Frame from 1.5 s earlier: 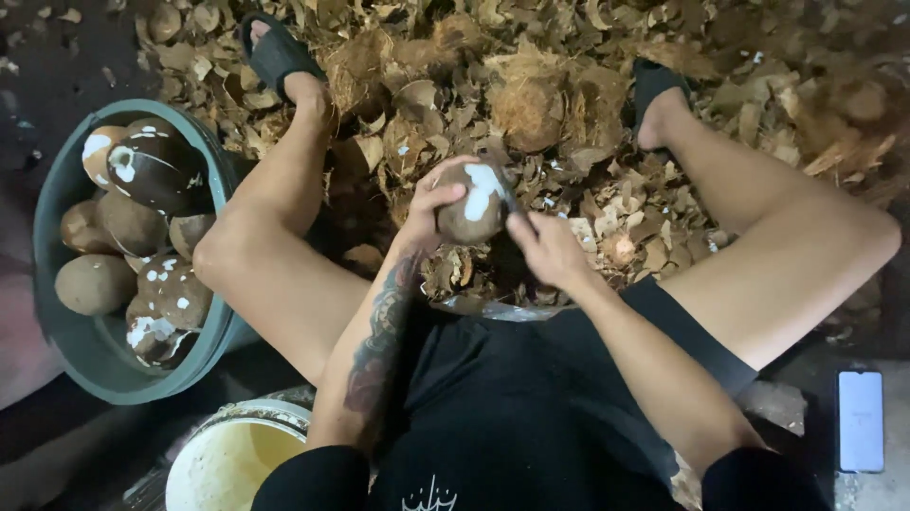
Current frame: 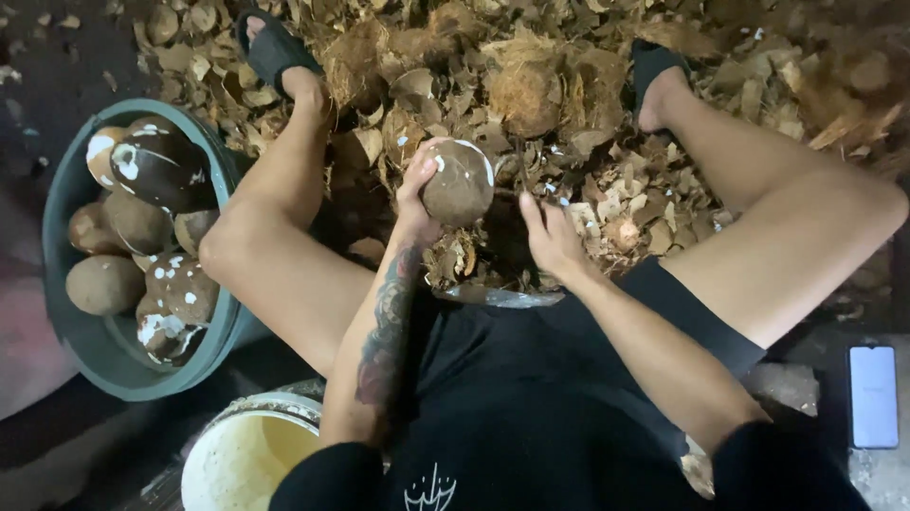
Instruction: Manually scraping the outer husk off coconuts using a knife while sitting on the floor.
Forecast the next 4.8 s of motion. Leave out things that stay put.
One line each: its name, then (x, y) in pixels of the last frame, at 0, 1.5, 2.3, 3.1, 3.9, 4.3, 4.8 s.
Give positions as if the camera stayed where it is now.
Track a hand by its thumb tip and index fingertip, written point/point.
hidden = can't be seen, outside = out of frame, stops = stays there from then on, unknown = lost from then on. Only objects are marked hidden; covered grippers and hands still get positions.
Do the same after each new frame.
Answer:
shelled brown coconut with white patches: (456, 183) (445, 175) (79, 425) (108, 367) stops
large curved knife: (523, 173) (500, 230) stops
fibrous tan coconut: (525, 94) (525, 94) (525, 94) (525, 94) (525, 94) (505, 105) (525, 115)
left hand: (432, 164)/(448, 137) (366, 212)/(388, 179) outside/(38, 419) (7, 399)/(47, 364) (272, 122)/(278, 122) (366, 176)/(359, 164) (377, 176)/(367, 170)
right hand: (521, 207)/(522, 229) (458, 155)/(454, 122) (107, 441)/(41, 407) (114, 343)/(84, 314) (489, 95)/(495, 85) (486, 133)/(487, 55) (495, 144)/(494, 76)

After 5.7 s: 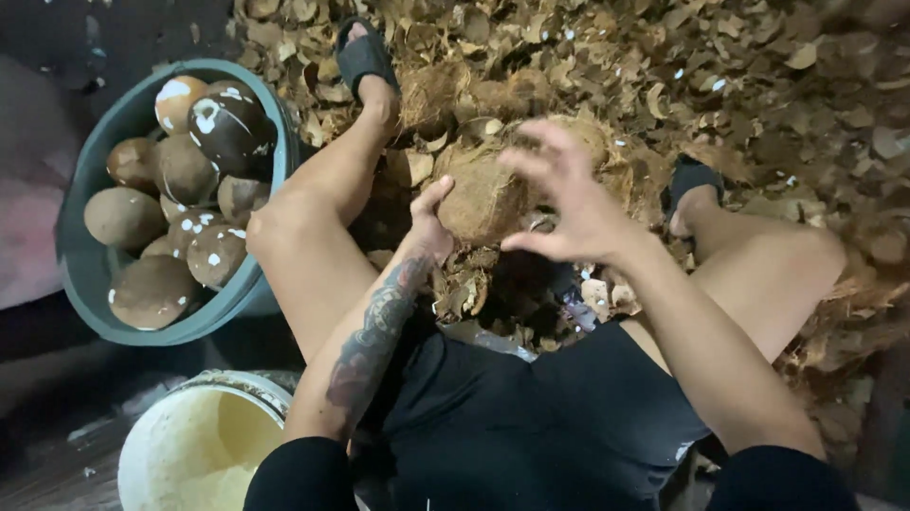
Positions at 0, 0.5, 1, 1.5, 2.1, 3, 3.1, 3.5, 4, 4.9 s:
fibrous tan coconut: (481, 196) (515, 238) (499, 224) (497, 228) (510, 233) (503, 249) (501, 246) (504, 223) (505, 210) (483, 197)
left hand: (450, 176)/(473, 171) (488, 190)/(516, 199) (492, 184)/(504, 183) (476, 184)/(504, 192) (491, 188)/(519, 198) (496, 199)/(515, 215) (494, 196)/(521, 207) (498, 213)/(519, 176) (471, 186)/(509, 172) (451, 160)/(504, 174)
right hand: (502, 228)/(500, 155) (555, 148)/(530, 183) (589, 137)/(535, 192) (502, 169)/(495, 190) (568, 118)/(539, 145) (567, 138)/(549, 190) (592, 124)/(564, 181) (635, 100)/(583, 150) outside/(860, 111) (574, 131)/(521, 198)

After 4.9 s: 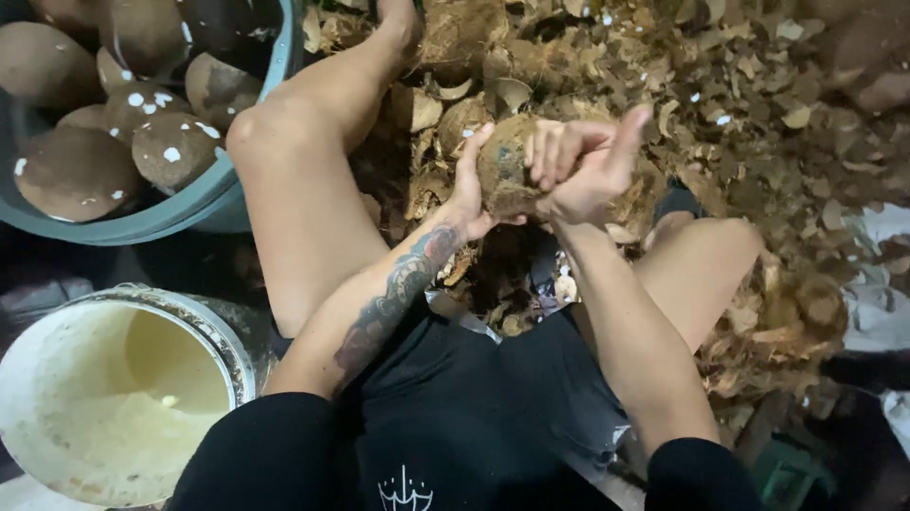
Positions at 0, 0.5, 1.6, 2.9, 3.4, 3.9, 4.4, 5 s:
fibrous tan coconut: (515, 168) (527, 220) (515, 171) (501, 165) (524, 185) (516, 171) (531, 206) (529, 214)
left hand: (489, 116)/(532, 148) (537, 215)/(573, 170) (500, 134)/(491, 142) (486, 134)/(470, 144) (504, 175)/(504, 144) (496, 158)/(524, 147) (535, 222)/(543, 160) (529, 240)/(548, 166)
right hand: (652, 127)/(565, 181) (706, 127)/(629, 208) (499, 200)/(510, 164) (523, 162)/(530, 168) (661, 124)/(665, 135) (569, 145)/(579, 152) (633, 141)/(634, 128) (653, 165)/(665, 168)

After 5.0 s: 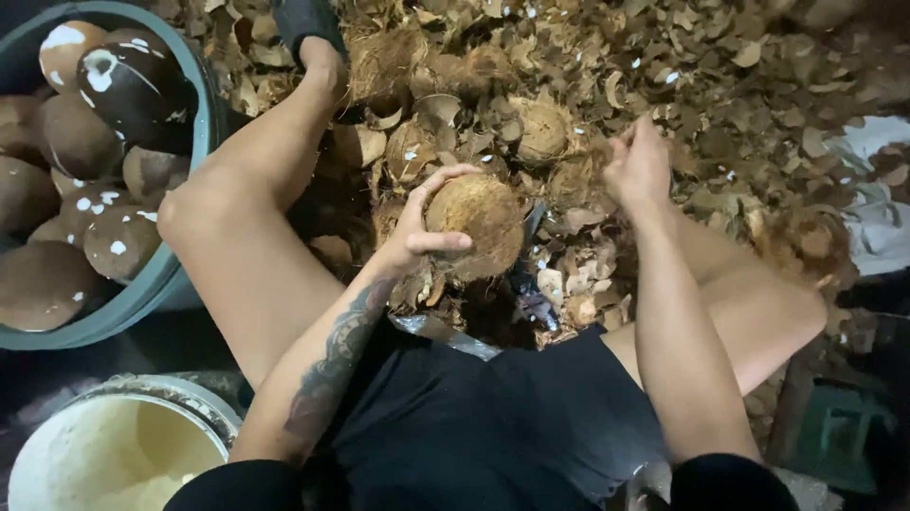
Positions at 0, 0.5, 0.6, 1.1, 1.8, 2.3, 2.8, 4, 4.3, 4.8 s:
fibrous tan coconut: (475, 226) (460, 191) (458, 195) (459, 186) (454, 192) (466, 199) (451, 195) (445, 203) (442, 202) (475, 242)
left hand: (479, 252)/(485, 174) (429, 196)/(449, 155) (426, 196)/(447, 158) (421, 175)/(449, 155) (417, 182)/(439, 151) (451, 187)/(445, 154) (410, 150)/(444, 149) (417, 172)/(446, 168) (426, 152)/(438, 167) (473, 193)/(479, 197)
right hand: (605, 144)/(617, 145) (503, 158)/(506, 164) (508, 152)/(514, 158) (504, 150)/(508, 143) (595, 113)/(595, 127) (518, 172)/(516, 164) (505, 196)/(497, 182) (771, 215)/(806, 199) (734, 258)/(743, 248) (474, 228)/(477, 228)

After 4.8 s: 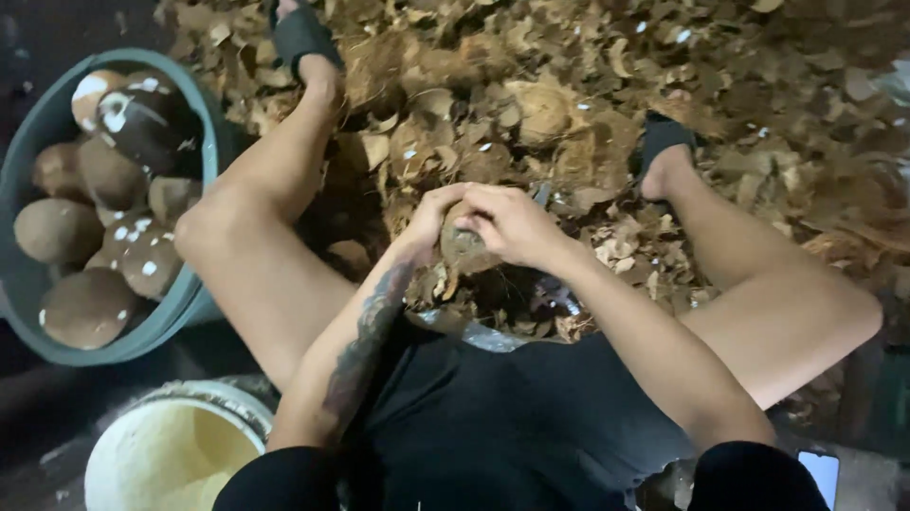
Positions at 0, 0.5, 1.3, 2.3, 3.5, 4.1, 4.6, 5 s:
large curved knife: (553, 291) (553, 291) (553, 291) (529, 244) (543, 225) (502, 233) (514, 229) (658, 305)
fibrous tan coconut: (473, 236) (478, 202) (484, 182) (434, 153) (465, 158) (458, 164) (466, 163) (467, 165)
left hand: (469, 187)/(477, 189) (432, 162)/(484, 166) (436, 145)/(484, 159) (381, 139)/(398, 131) (455, 129)/(446, 126) (437, 140)/(436, 130) (436, 146)/(434, 140) (442, 149)/(439, 142)
right hand: (465, 221)/(468, 222) (592, 123)/(584, 120) (528, 161)/(509, 152) (556, 304)/(565, 293) (522, 300)/(528, 312) (512, 295)/(519, 304) (509, 280)/(513, 287) (518, 285)/(520, 292)

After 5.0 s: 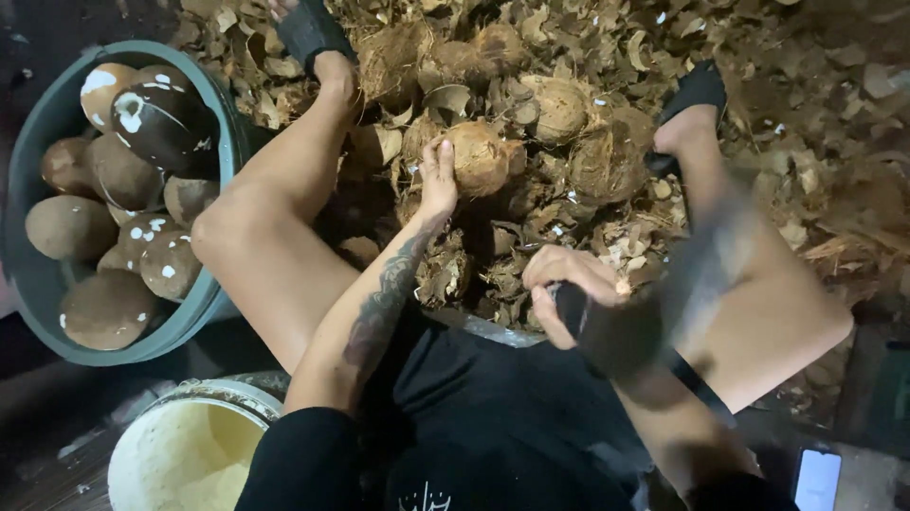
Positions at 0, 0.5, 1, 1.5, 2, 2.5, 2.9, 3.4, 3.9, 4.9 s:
large curved knife: (668, 298) (588, 216) (553, 199) (497, 213) (680, 244) (567, 216) (750, 382) (554, 194) (737, 343) (529, 260)
fibrous tan coconut: (473, 159) (474, 162) (473, 163) (475, 158) (475, 161) (467, 169) (470, 169) (466, 179) (459, 173) (466, 171)
left hand: (448, 143)/(446, 136) (445, 144)/(442, 140) (441, 146)/(437, 143) (447, 146)/(442, 142) (448, 144)/(443, 145) (447, 149)/(434, 148) (466, 146)/(448, 138) (468, 157)/(443, 153) (419, 144)/(449, 141) (410, 142)/(452, 132)
right hand: (527, 278)/(529, 285) (536, 278)/(544, 284) (544, 261)/(546, 269) (510, 272)/(518, 283) (538, 305)/(542, 313) (544, 259)/(544, 264) (555, 302)/(556, 301) (536, 273)/(538, 254) (555, 322)/(551, 343) (523, 305)/(521, 310)

